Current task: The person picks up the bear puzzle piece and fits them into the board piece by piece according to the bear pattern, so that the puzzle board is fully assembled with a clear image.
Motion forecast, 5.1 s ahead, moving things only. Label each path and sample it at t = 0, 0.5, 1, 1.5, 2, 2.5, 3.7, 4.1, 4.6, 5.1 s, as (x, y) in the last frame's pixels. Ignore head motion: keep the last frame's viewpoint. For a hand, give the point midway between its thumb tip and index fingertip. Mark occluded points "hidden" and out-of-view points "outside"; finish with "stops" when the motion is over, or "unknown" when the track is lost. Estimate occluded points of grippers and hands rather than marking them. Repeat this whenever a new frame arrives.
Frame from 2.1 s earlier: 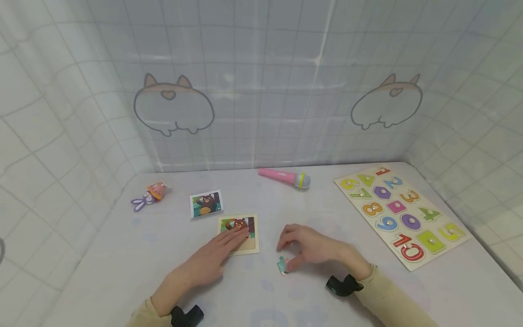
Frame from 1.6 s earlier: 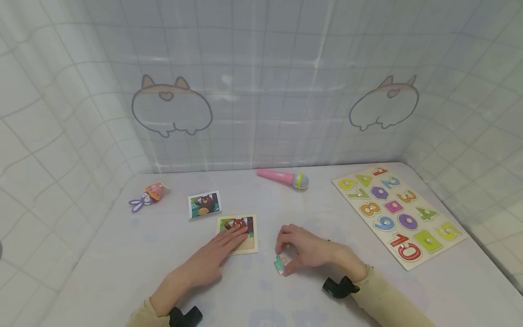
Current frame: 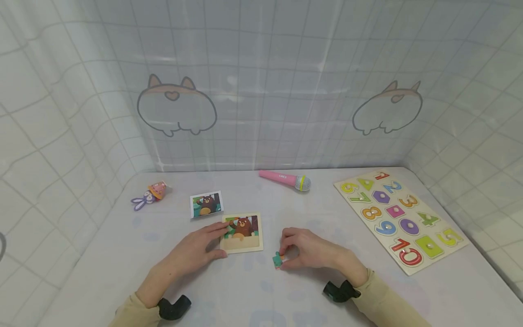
teal puzzle piece: (279, 261) (269, 253) (241, 243) (232, 241) stops
right hand: (274, 266) (265, 258) (236, 249) (227, 247) (225, 244) (227, 242) (240, 235) stops

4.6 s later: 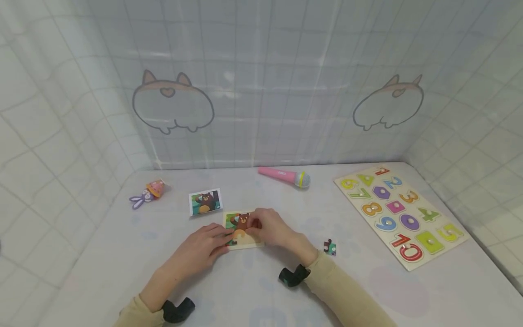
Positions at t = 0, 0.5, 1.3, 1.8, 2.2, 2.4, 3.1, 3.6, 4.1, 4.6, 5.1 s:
right hand: (240, 232) (239, 233) (237, 234) (226, 240) (225, 243) (225, 243) (229, 240) (233, 232) (239, 226) (254, 228) (285, 232)

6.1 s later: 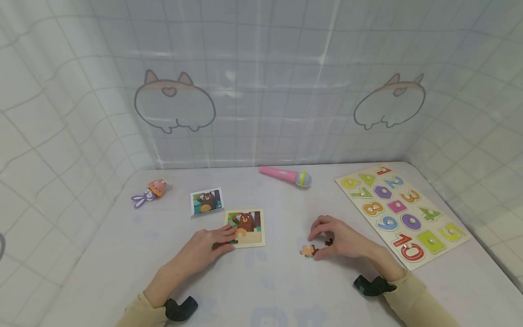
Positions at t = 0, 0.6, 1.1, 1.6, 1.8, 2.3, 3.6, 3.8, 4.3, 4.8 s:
orange and brown puzzle piece: (309, 251) (309, 252) (309, 253) (299, 247) (285, 242) (250, 237) stops
right hand: (305, 253) (306, 256) (306, 257) (297, 252) (283, 247) (247, 240) (239, 241) (239, 241) (241, 241) (244, 236)

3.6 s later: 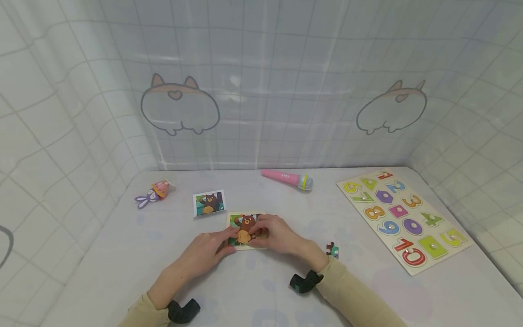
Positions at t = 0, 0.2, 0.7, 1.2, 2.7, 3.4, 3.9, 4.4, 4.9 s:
left hand: (230, 243) (232, 246) (233, 246) (234, 246) (235, 251) (237, 251) unknown
right hand: (241, 242) (241, 243) (242, 243) (246, 237) (278, 231) (322, 243) (325, 254) (324, 250) (325, 247)

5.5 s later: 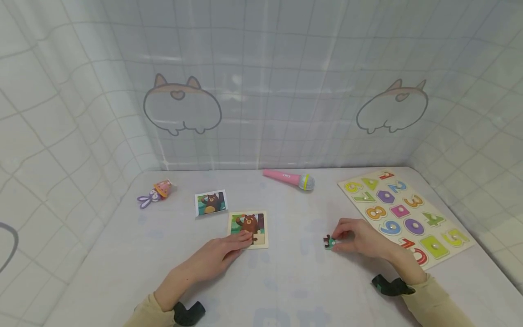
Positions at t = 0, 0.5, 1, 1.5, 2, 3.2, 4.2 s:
brown and green puzzle piece: (330, 242) (312, 239) (274, 237) (260, 236) stops
left hand: (239, 251) (240, 251) (240, 251) (240, 251) (241, 252) (249, 259) (249, 258)
right hand: (325, 248) (309, 245) (270, 242) (255, 240) stops

